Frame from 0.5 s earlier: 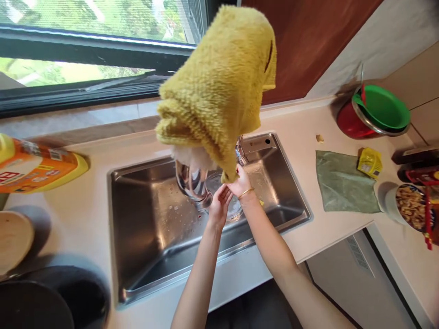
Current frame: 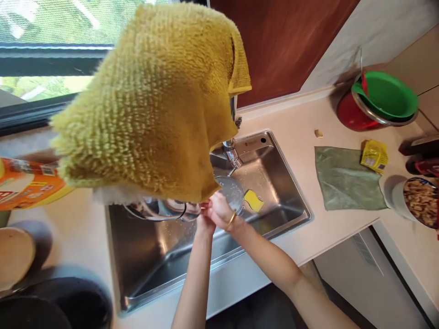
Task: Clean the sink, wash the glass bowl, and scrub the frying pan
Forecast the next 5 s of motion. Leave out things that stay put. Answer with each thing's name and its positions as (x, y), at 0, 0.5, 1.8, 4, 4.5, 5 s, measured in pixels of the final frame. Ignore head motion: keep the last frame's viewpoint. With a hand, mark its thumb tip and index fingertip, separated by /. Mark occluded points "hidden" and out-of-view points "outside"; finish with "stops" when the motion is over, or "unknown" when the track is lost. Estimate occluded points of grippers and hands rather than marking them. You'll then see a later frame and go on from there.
right hand: (209, 187)/(209, 192) (223, 174)/(217, 181) (229, 170)/(238, 176) unknown

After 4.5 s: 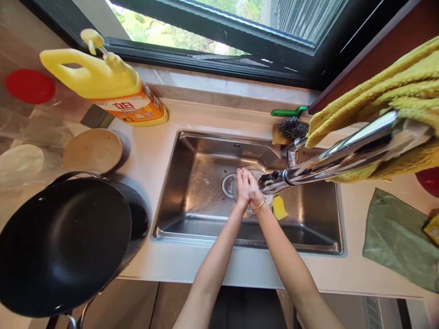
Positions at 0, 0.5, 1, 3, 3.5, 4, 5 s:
left hand: (246, 172)/(246, 168) (234, 180)/(244, 175) (233, 186)/(243, 181) (190, 164)/(198, 157) unknown
right hand: (244, 177)/(240, 168) (260, 176)/(255, 177) (290, 166)/(294, 168) (222, 184)/(214, 181) unknown

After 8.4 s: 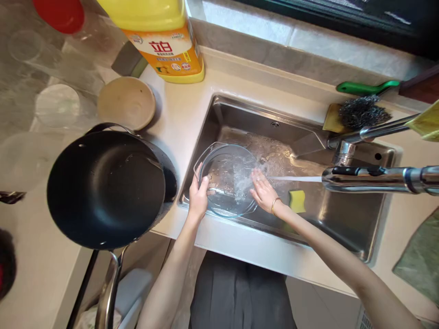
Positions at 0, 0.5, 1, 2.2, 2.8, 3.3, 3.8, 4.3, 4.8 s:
clear glass bowl: (228, 180) (233, 184) (241, 174) (241, 170) (246, 188) (236, 182) (246, 186) (243, 180) (244, 182)
yellow and green sponge: (297, 201) (297, 201) (297, 201) (297, 201) (297, 201) (297, 201) (297, 201) (299, 200) (283, 204)
left hand: (208, 176)/(200, 164) (206, 176)/(206, 165) (262, 187)/(269, 179) (264, 159)/(265, 153) (229, 198)/(224, 186) (225, 204)/(217, 185) (235, 207)/(227, 187) (232, 199)/(225, 182) (226, 182)/(219, 161)
right hand: (249, 191)/(247, 175) (266, 202)/(255, 176) (262, 198)/(265, 172) (257, 192)/(264, 172) (262, 213)/(266, 198) (336, 168)/(343, 165) (344, 165)/(342, 163) (297, 196)/(308, 189) (287, 206)/(283, 201)

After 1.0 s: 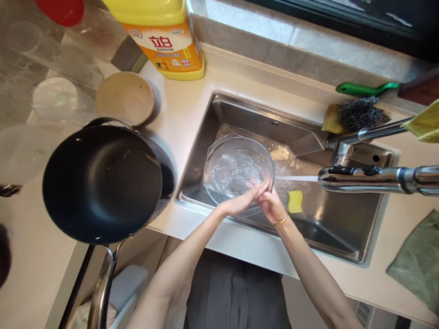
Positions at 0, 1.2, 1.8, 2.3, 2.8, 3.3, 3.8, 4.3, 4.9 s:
clear glass bowl: (239, 173) (239, 169) (244, 187) (234, 181) (244, 185) (241, 179) (243, 181) (236, 177) (229, 174)
yellow and green sponge: (295, 202) (295, 202) (295, 202) (295, 202) (295, 202) (297, 201) (281, 205) (246, 151) (238, 176)
left hand: (259, 186)/(267, 179) (263, 159)/(264, 153) (226, 197)/(222, 185) (223, 203)/(215, 184) (233, 206)/(225, 186) (229, 198)/(223, 181) (224, 181)/(218, 160) (222, 169)/(227, 144) (213, 163)/(221, 144)
right hand: (260, 198)/(263, 172) (255, 192)/(262, 171) (259, 212)/(264, 198) (334, 170)/(341, 167) (342, 167)/(340, 164) (295, 197)/(306, 190) (284, 207)/(281, 202) (246, 160)/(237, 153) (238, 180)/(232, 178)

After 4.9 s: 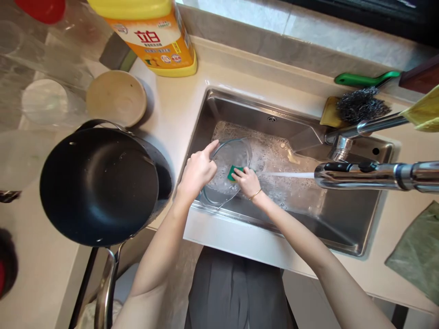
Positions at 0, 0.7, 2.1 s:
clear glass bowl: (226, 173) (226, 177) (239, 169)
yellow and green sponge: (236, 174) (239, 149) (231, 182)
left hand: (208, 162)/(217, 142) (217, 158)/(225, 142) (219, 167)/(222, 149)
right hand: (236, 178)/(230, 176) (235, 157)/(226, 154) (235, 187)/(228, 178)

